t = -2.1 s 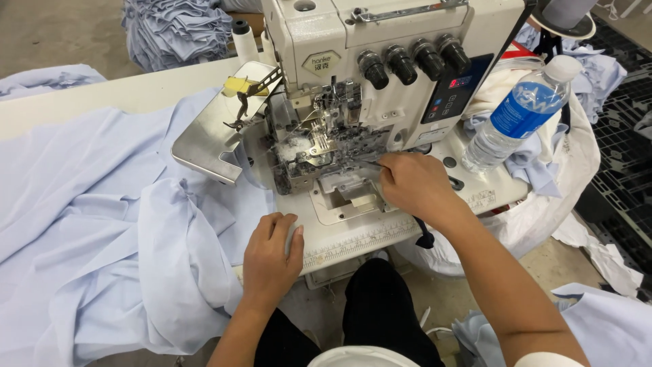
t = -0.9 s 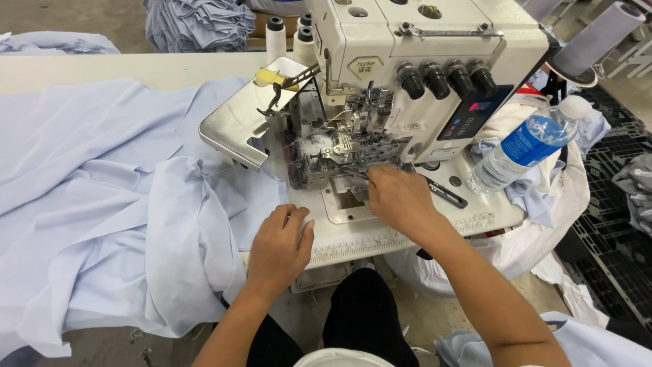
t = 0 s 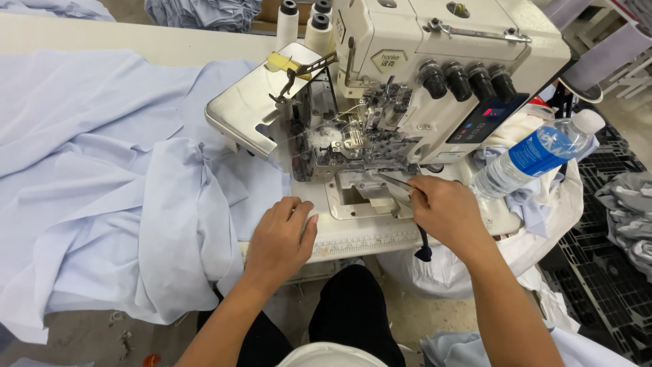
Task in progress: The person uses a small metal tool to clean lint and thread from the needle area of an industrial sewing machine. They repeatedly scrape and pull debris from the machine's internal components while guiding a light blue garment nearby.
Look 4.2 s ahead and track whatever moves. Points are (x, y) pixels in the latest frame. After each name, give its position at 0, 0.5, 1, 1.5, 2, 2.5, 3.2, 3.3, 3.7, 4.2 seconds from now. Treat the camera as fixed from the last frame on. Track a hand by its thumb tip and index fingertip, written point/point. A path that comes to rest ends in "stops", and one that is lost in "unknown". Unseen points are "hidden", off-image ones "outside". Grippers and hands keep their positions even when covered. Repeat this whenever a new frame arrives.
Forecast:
metal tweezers: (397, 182) (384, 196) (372, 212) (370, 215) (364, 217) (368, 221) (404, 145) (417, 153) (418, 153) (423, 174)
white sewing thread: hidden hidden hidden hidden (351, 125) (325, 103) (310, 124) (311, 123) (316, 127) (312, 136)
left hand: (314, 217)/(310, 208) (314, 220)/(311, 211) (310, 218)/(307, 210) (334, 145)/(330, 140) (351, 126)/(346, 138) (296, 94)/(292, 100) (273, 132)/(266, 137) (273, 133)/(265, 137) (271, 133)/(265, 136) (277, 137)/(270, 138)
right hand: (416, 193)/(406, 186) (405, 210)/(392, 201) (392, 247)/(387, 215) (388, 249)/(381, 218) (382, 250)/(375, 221) (389, 256)/(379, 228) (412, 167)/(407, 152) (422, 171)/(416, 157) (430, 172)/(420, 157) (436, 187)/(426, 174)

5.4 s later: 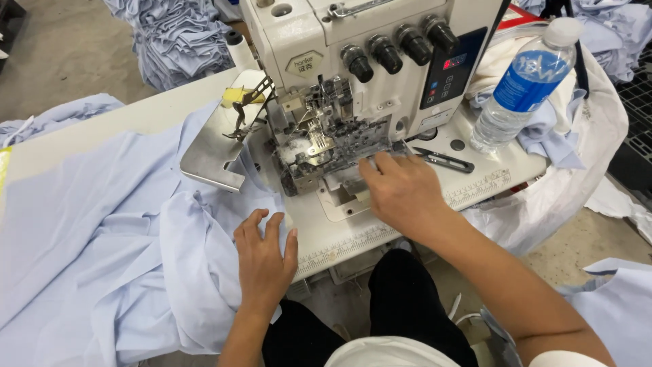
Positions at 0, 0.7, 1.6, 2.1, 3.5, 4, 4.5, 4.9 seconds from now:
metal tweezers: (357, 163) (346, 164) (354, 171) (357, 167) (355, 198) (365, 207) (286, 203) (318, 224)
left hand: (292, 232)/(280, 216) (294, 231)/(282, 216) (295, 230)/(282, 214) (296, 229)/(284, 214) (280, 228)/(279, 216) (286, 230)/(281, 219) (254, 227)/(258, 217) (251, 230)/(258, 217)
right hand: (388, 182)/(369, 164) (375, 175)/(357, 161) (387, 185)/(379, 181) (381, 179)/(378, 176) (373, 230)/(356, 211) (380, 236)/(368, 216) (316, 230)/(299, 213) (335, 248)/(320, 232)

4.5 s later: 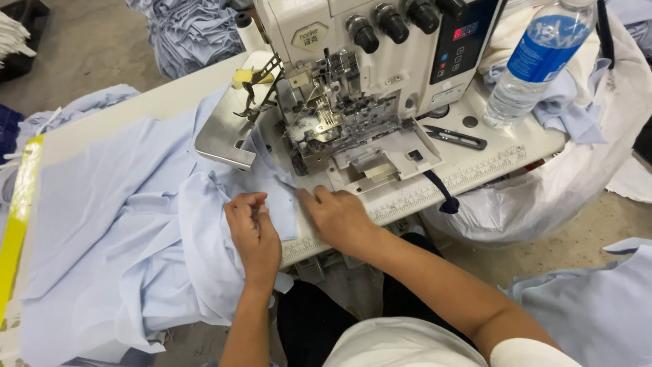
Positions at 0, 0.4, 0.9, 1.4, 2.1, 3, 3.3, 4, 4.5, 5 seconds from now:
metal tweezers: (291, 187) (323, 207) (391, 196) (435, 136) (395, 126) (390, 120) (382, 120) (376, 121) (396, 140) (377, 131)
left hand: (261, 210)/(265, 200) (258, 211)/(264, 200) (292, 204)/(288, 194) (304, 205)/(297, 194) (298, 206)/(293, 196) stops
right hand: (321, 213)/(304, 196) (338, 230)/(324, 214) (414, 220)/(404, 206) (465, 150)/(448, 141) (424, 136)/(407, 132) (424, 132)/(405, 128) (415, 130)/(395, 126) (404, 134)/(390, 131) (419, 149)/(406, 145) (401, 138)/(388, 138)

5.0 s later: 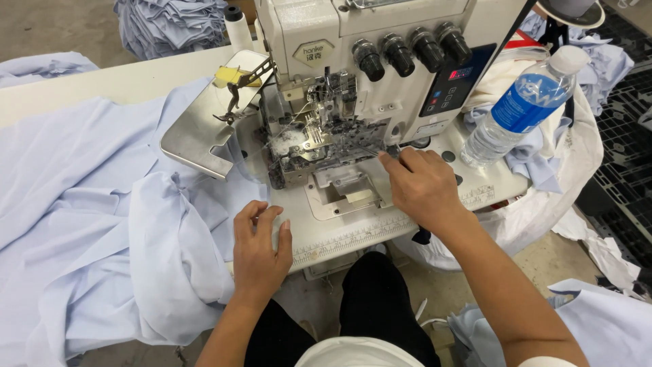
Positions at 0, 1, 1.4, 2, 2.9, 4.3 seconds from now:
right hand: (397, 162)/(384, 160) (406, 161)/(392, 158) (403, 170)/(389, 167) (396, 168)/(384, 165) (384, 157)/(371, 159) (404, 164)/(390, 163)

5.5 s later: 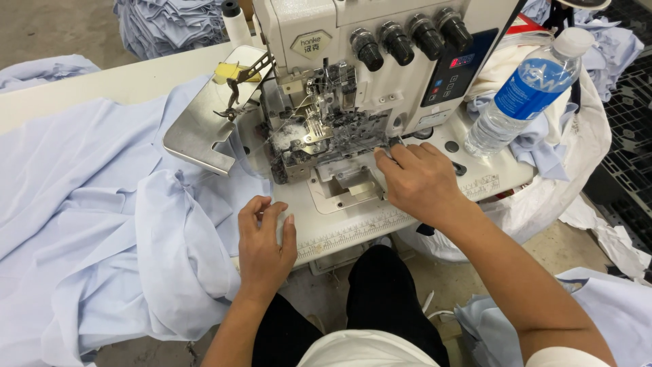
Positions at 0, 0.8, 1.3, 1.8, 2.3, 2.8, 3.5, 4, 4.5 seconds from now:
metal tweezers: (371, 149) (371, 149) (367, 149) (368, 144) (355, 213) (370, 210) (364, 161) (365, 154) (364, 153)
right hand: (390, 156)/(379, 157) (393, 157)/(382, 156) (387, 156)/(376, 156) (389, 154)/(376, 153) (387, 228)/(375, 223) (385, 223)/(378, 212) (387, 178)/(377, 165) (383, 164)/(372, 158) (382, 167)/(373, 163)

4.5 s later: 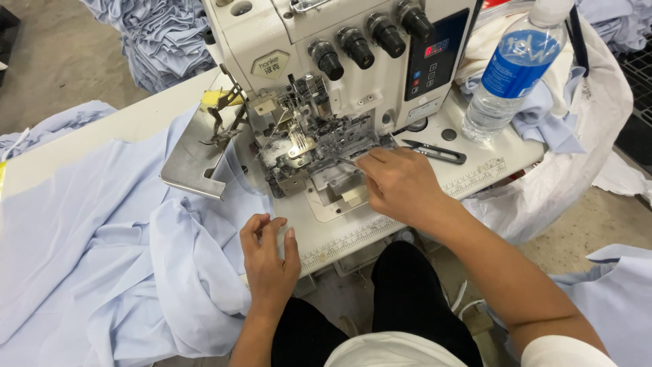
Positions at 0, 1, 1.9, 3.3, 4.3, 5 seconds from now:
metal tweezers: (350, 161) (352, 222) (386, 182) (364, 201) (335, 174) (328, 168)
left hand: (288, 233)/(284, 222) (272, 169)/(269, 164) (243, 159)/(235, 164) (255, 170)/(251, 166) (269, 242)/(260, 227) (268, 243)/(258, 228)
right hand: (372, 173)/(362, 170) (372, 238)/(360, 233) (405, 204)/(395, 186) (378, 230)/(375, 220) (357, 178)/(363, 184) (356, 168)/(351, 176)

